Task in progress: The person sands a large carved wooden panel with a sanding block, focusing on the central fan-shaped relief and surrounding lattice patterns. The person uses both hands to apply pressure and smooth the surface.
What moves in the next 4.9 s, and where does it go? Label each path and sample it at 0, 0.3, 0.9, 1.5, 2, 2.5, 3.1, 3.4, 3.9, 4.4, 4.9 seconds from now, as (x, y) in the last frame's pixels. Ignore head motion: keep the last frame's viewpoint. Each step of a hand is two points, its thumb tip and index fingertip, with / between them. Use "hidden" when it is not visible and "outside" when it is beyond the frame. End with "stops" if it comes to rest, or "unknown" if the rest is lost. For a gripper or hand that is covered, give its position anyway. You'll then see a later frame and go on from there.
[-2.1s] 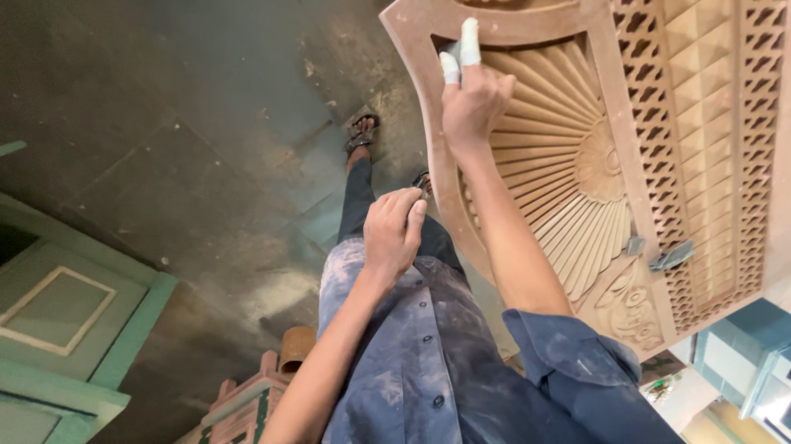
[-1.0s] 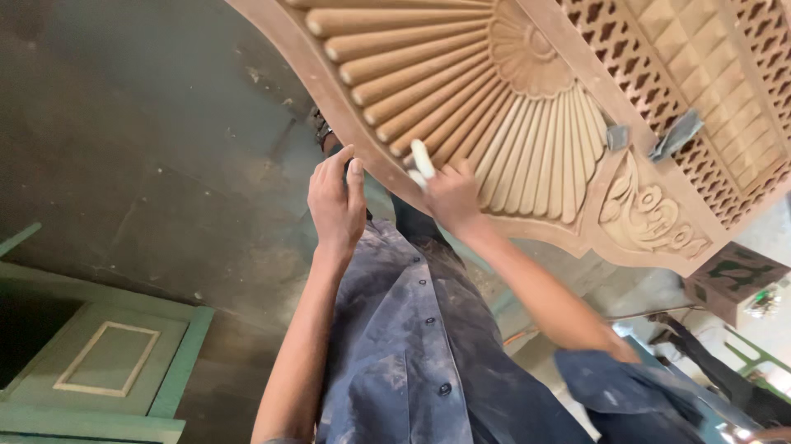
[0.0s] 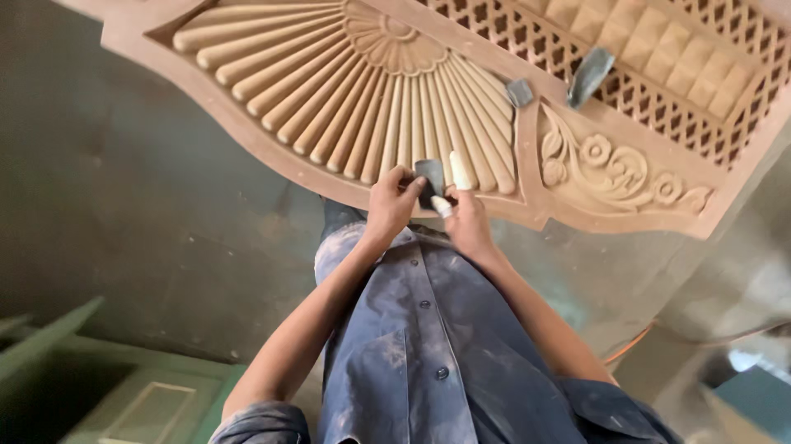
folded gray sandpaper piece: (429, 181) (460, 171) (502, 193) (357, 159) (364, 156) (370, 131) (382, 75) (368, 127) (382, 74) (382, 75) (357, 111)
left hand: (429, 181)/(422, 184) (447, 182)/(447, 175) (506, 194)/(503, 184) (361, 166)/(345, 166) (361, 148)/(351, 151) (372, 140)/(363, 142) (378, 107)/(376, 79) (373, 125)/(368, 103) (375, 106)/(374, 87) (373, 98)/(370, 94) (357, 113)/(351, 101)
right hand: (445, 205)/(449, 188) (477, 204)/(486, 198) (528, 269)/(554, 259) (517, 262)/(535, 249) (393, 171)/(400, 151) (393, 187)/(407, 175) (423, 159)/(431, 146) (435, 151)/(453, 130) (428, 152)/(453, 126) (424, 150)/(450, 126) (424, 145)/(451, 121)

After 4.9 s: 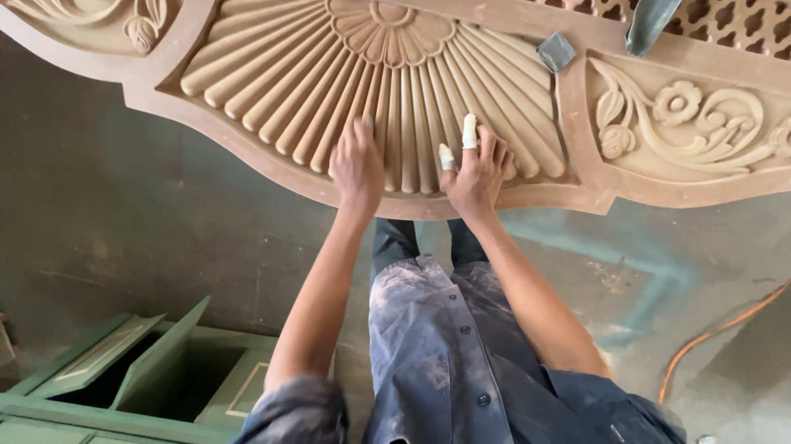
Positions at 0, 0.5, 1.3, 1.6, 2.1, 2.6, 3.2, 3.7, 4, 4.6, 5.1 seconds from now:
folded gray sandpaper piece: (367, 122) (387, 66) (385, 69) (380, 112) (383, 83) (388, 76) (383, 72) (369, 106) (376, 66) (363, 146) (339, 166)
left hand: (367, 124)/(358, 112) (373, 103)/(367, 89) (377, 108)/(376, 104) (376, 130)/(372, 113) (375, 117)/(372, 101) (380, 102)/(375, 84) (368, 118)/(368, 103) (366, 115)/(364, 112) (369, 107)/(368, 95) (360, 146)/(352, 126) (338, 189)/(337, 175)
right hand: (445, 147)/(473, 114) (441, 140)/(472, 106) (440, 166)/(450, 127) (418, 113)/(423, 75) (417, 110)/(420, 67) (422, 115)/(425, 69) (416, 108)/(423, 69) (415, 112)/(422, 72) (414, 105)/(424, 69) stops

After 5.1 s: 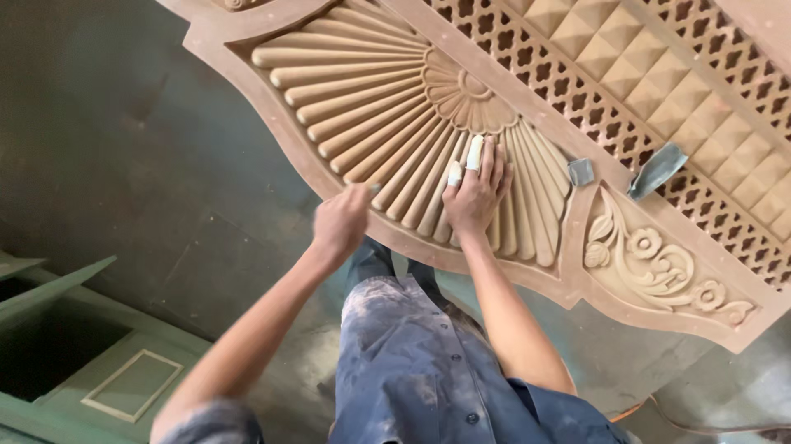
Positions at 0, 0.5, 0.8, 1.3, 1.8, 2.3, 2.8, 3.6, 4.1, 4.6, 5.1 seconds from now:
folded gray sandpaper piece: (373, 189) hidden hidden hidden (370, 236) (400, 240) (379, 213) (398, 197) (391, 172) (396, 159) (435, 129)
left hand: (363, 209)/(369, 196) (370, 205)/(372, 193) (380, 196)/(381, 178) (386, 186)/(389, 179) (366, 210)/(373, 218) (364, 219)/(394, 209) (356, 178)/(382, 180) (379, 201)/(405, 169) (353, 157)/(358, 148) (374, 134)/(378, 127) (375, 119)/(379, 117)
right hand: (457, 165)/(480, 139) (456, 167)/(478, 142) (459, 160)/(482, 134) (457, 166)/(480, 140) (454, 174)/(480, 147) (420, 251)/(410, 222) (386, 235)/(386, 191) (395, 201)/(408, 188) (383, 181)/(397, 172) (392, 164)/(410, 150) (409, 155)/(425, 145)

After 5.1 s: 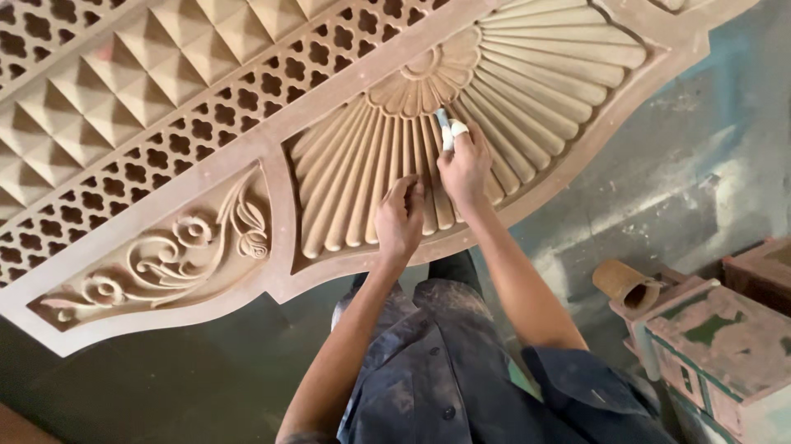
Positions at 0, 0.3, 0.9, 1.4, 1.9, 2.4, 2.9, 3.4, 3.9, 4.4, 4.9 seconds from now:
folded gray sandpaper piece: (444, 125) (458, 202) (433, 137) (421, 130) (435, 147) (436, 158) (448, 207) (442, 176) (448, 196) (428, 215) (433, 224)
left hand: (417, 187)/(414, 179) (415, 189)/(411, 181) (409, 185)/(410, 180) (411, 188)/(410, 183) (409, 189)/(405, 181) (414, 170)/(412, 160) (415, 199)/(412, 191) (402, 217)/(399, 209) (399, 231)/(398, 221) (398, 234)/(397, 226) (418, 242)/(416, 239)
right hand: (455, 162)/(456, 143) (467, 214)/(467, 198) (438, 170)/(439, 151) (430, 169)/(435, 158) (440, 170)/(440, 150) (436, 166)/(439, 148) (453, 201)/(451, 206) (443, 190)/(445, 189) (457, 207)/(460, 205) (433, 228)/(431, 215) (435, 238)/(436, 234)

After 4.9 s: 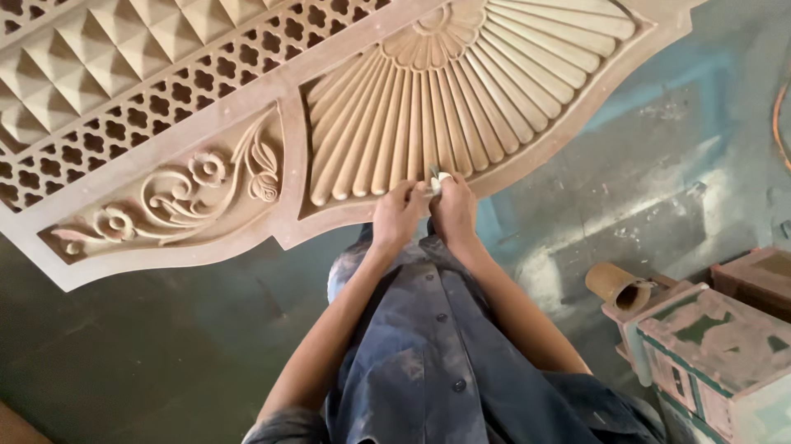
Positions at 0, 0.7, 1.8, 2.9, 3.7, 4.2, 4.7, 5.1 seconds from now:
folded gray sandpaper piece: (435, 175) (427, 132) (431, 107) hidden hidden hidden hidden hidden
left hand: (421, 186)/(418, 187) (430, 143)/(419, 136) (432, 127)/(428, 128) (427, 117)/(423, 103) (428, 104)/(422, 99) (430, 109)/(424, 98) (429, 89)/(421, 91) (438, 89)/(426, 85)
right hand: (437, 188)/(437, 186) (490, 170)/(494, 148) (495, 106)/(490, 85) (464, 96)/(465, 71) (466, 97)/(464, 63) (464, 96)/(463, 63) (464, 93)/(464, 55) (468, 97)/(465, 58)

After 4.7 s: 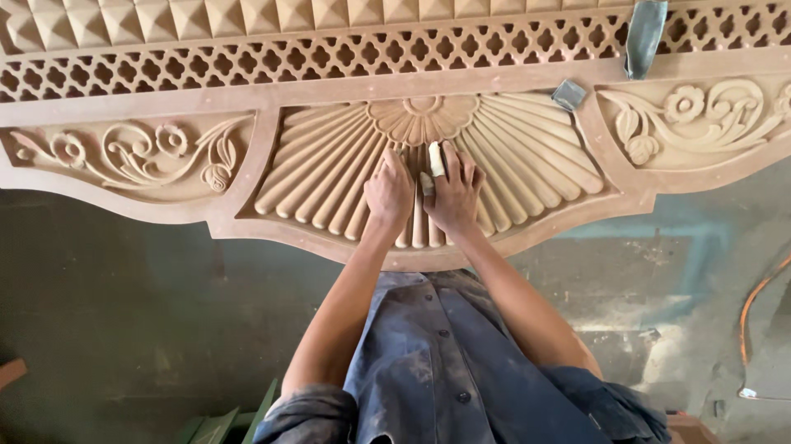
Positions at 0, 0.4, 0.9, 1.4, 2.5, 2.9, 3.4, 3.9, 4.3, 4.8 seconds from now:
left hand: (401, 158)/(393, 156) (408, 162)/(399, 154) (408, 162)/(402, 165) (408, 162)/(402, 160) (406, 165)/(404, 158) (399, 194)/(394, 189) (409, 176)/(404, 155) (417, 192)/(414, 179) (413, 200)/(409, 180) (379, 251)/(374, 250)

